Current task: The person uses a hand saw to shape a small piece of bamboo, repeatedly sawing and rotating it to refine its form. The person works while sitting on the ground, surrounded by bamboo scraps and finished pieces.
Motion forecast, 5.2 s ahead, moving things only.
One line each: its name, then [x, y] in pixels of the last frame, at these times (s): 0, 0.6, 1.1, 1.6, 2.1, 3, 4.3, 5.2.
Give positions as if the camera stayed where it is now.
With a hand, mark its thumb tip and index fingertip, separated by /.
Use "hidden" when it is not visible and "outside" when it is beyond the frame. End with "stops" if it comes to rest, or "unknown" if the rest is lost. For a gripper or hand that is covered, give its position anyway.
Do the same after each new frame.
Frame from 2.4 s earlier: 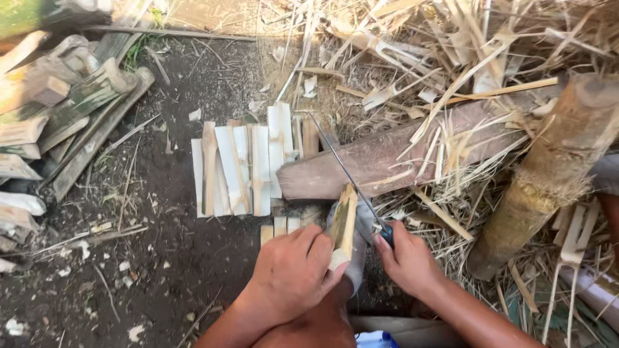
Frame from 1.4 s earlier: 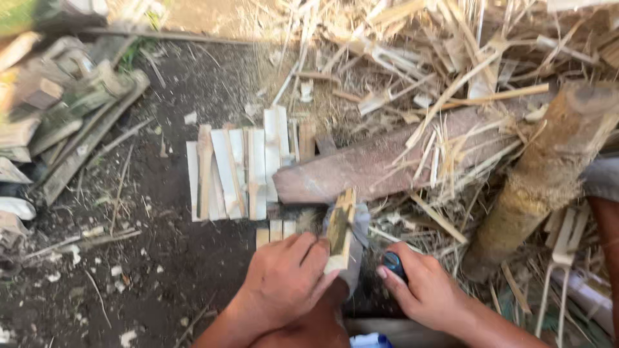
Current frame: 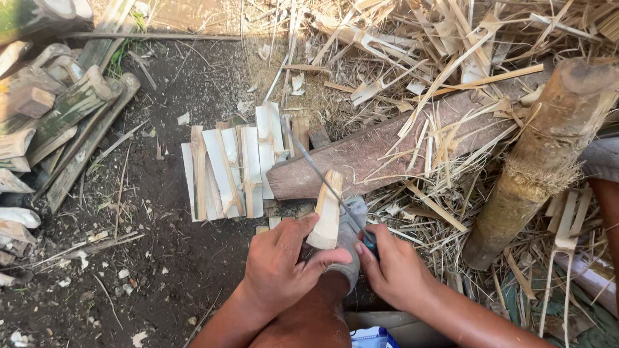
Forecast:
machete with blue-black handle: [334, 193] [331, 204] [345, 178] [349, 202] [341, 198] [345, 184] [356, 144] [408, 165]
short tan bamboo piece: [327, 210] [331, 214] [334, 213] [325, 204] [329, 210] [330, 211] [362, 178] [333, 251]
left hand: [347, 261]/[314, 218] [357, 254]/[321, 214] [352, 264]/[323, 224] [336, 248]/[306, 213] [343, 265]/[307, 237] [342, 256]/[308, 232] [398, 182]/[362, 166] [337, 236]/[346, 227]
right hand: [362, 254]/[367, 241] [369, 253]/[376, 234] [369, 234]/[379, 223] [369, 242]/[381, 235] [363, 257]/[373, 241] [365, 239]/[377, 230] [361, 230]/[367, 229] [403, 217]/[409, 222]

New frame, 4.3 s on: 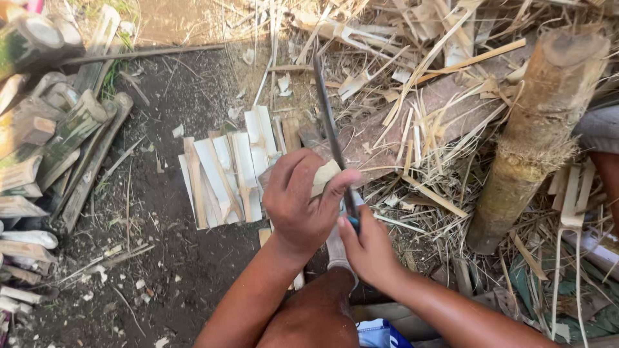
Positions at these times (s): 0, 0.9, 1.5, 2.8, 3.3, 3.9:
machete with blue-black handle: [334, 140] [392, 154] [351, 176] [311, 187] [279, 196] [295, 194]
short tan bamboo piece: [326, 178] [323, 248] [282, 200] [294, 215] [292, 205] [295, 206]
left hand: [362, 178]/[324, 165] [324, 234]/[334, 223] [287, 210]/[284, 178] [306, 236]/[282, 221] [306, 244]/[275, 218] [313, 249]/[289, 223]
right hand: [346, 225]/[354, 223] [392, 207]/[400, 211] [375, 232]/[381, 218] [363, 229]/[369, 217] [349, 248]/[345, 223] [351, 235]/[351, 218]

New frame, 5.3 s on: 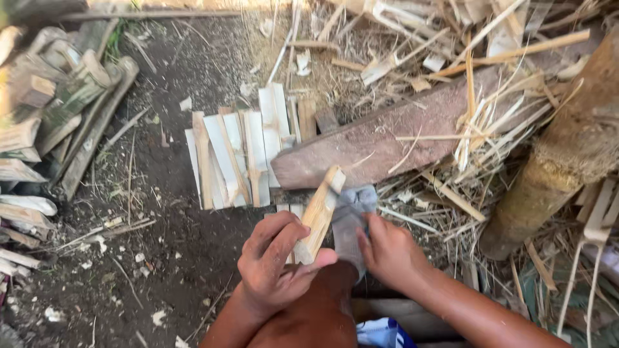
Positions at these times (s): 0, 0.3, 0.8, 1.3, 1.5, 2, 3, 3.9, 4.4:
machete with blue-black handle: [334, 193] [300, 189] [333, 172] [301, 196] [317, 187] [329, 186] [321, 184] [473, 154] [337, 188]
short tan bamboo piece: [320, 215] [319, 212] [320, 218] [328, 215] [327, 223] [326, 221] [322, 220] [275, 183] [276, 215]
left hand: [338, 258]/[303, 228] [340, 250]/[301, 223] [342, 252]/[306, 224] [361, 271]/[322, 233] [362, 267]/[324, 232] [357, 268]/[320, 235] [350, 243]/[308, 238] [289, 169]/[299, 170] [286, 230]/[272, 220]
right hand: [363, 229]/[370, 216] [362, 243]/[364, 225] [362, 233]/[369, 221] [367, 262]/[367, 236] [365, 255]/[364, 231] [358, 251]/[363, 233] [360, 250]/[365, 233] [448, 208]/[454, 217] [356, 242]/[363, 232]

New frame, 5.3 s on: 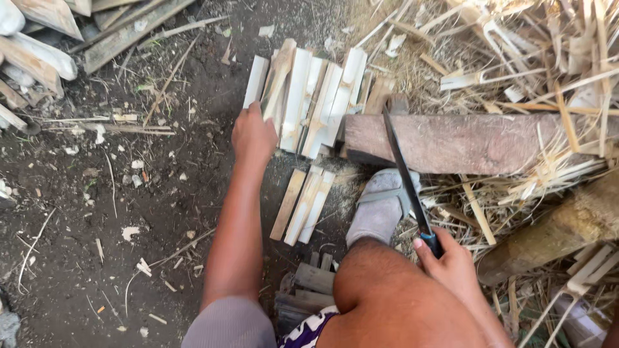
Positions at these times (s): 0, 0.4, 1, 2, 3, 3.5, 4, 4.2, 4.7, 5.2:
machete with blue-black handle: [406, 179] [408, 181] [491, 130] [467, 124] [484, 121] [468, 86] [442, 122] [449, 108] [433, 124] [503, 105]
bamboo piece with node and green edge: [277, 81] [290, 122] [471, 189] [478, 193] [483, 180] [541, 180] [566, 164] [581, 155] [558, 156] [489, 159]
white split bamboo slat: [296, 99] [330, 110] [312, 102] stops
left hand: [272, 119]/[256, 102] [275, 133]/[250, 121] [462, 202]/[481, 179] [455, 200]/[480, 182] [434, 203]/[451, 169] [476, 183]/[489, 159] [472, 164]/[487, 142] [470, 167]/[480, 147] [455, 164]/[459, 138] [451, 174]/[464, 151]
right hand: [418, 245]/[425, 236] [424, 250]/[430, 232] [472, 250]/[494, 221] [470, 261]/[487, 234] [474, 240]/[496, 222] [457, 213]/[480, 201] [446, 195]/[448, 198] [440, 185]/[447, 194] [428, 193]/[428, 202] [488, 228]/[493, 205]

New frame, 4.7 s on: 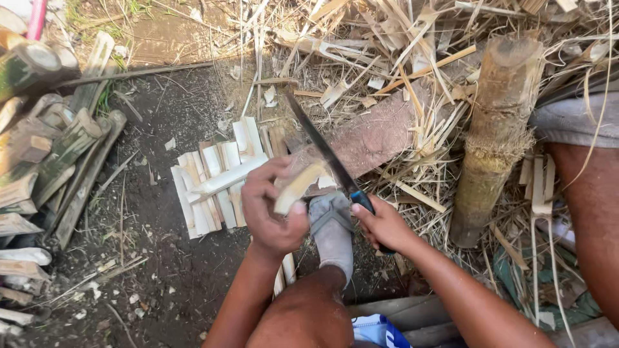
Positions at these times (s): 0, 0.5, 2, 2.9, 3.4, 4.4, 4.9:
machete with blue-black handle: [326, 153] [325, 133] [298, 132] [317, 162] [325, 175] [308, 156] [308, 174]
bamboo piece with node and green edge: [300, 187] [293, 196] [322, 188] [313, 191] [274, 189] [319, 194] [319, 196]
left hand: [300, 200]/[280, 185] [311, 206]/[296, 189] [317, 224]/[304, 195] [315, 206]/[302, 192] [263, 196]/[246, 176] [328, 226]/[297, 203] [330, 226]/[302, 207]
right hand: [352, 211]/[360, 217] [366, 234]/[369, 210] [347, 232]/[364, 219] [352, 218]/[356, 212] [354, 227]/[361, 210] [374, 263]/[376, 237] [359, 246]/[374, 228]

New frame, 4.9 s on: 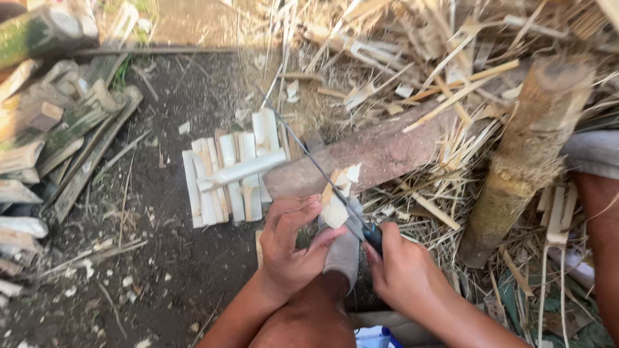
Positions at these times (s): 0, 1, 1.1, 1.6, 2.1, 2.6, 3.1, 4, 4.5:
machete with blue-black handle: [324, 176] [343, 157] [360, 150] [361, 184] [351, 168] [359, 177] [349, 165] [399, 220] [487, 155]
bamboo piece with node and green edge: [337, 200] [331, 187] [337, 189] [344, 200] [340, 201] [350, 167] [343, 211] [350, 207] [349, 207]
left hand: [344, 231]/[319, 209] [331, 193]/[309, 173] [336, 195]/[316, 175] [343, 207]/[322, 186] [339, 201]/[318, 177] [345, 215]/[335, 203] [349, 218]/[329, 197] [359, 214]/[331, 196] [362, 216]/[333, 195]
right hand: [369, 256]/[385, 239] [371, 223]/[372, 228] [380, 231]/[381, 227] [368, 223]/[384, 221] [371, 225]/[380, 216] [371, 217]/[387, 213] [360, 218]/[375, 215] [394, 241]/[397, 232] [412, 275]/[408, 254]

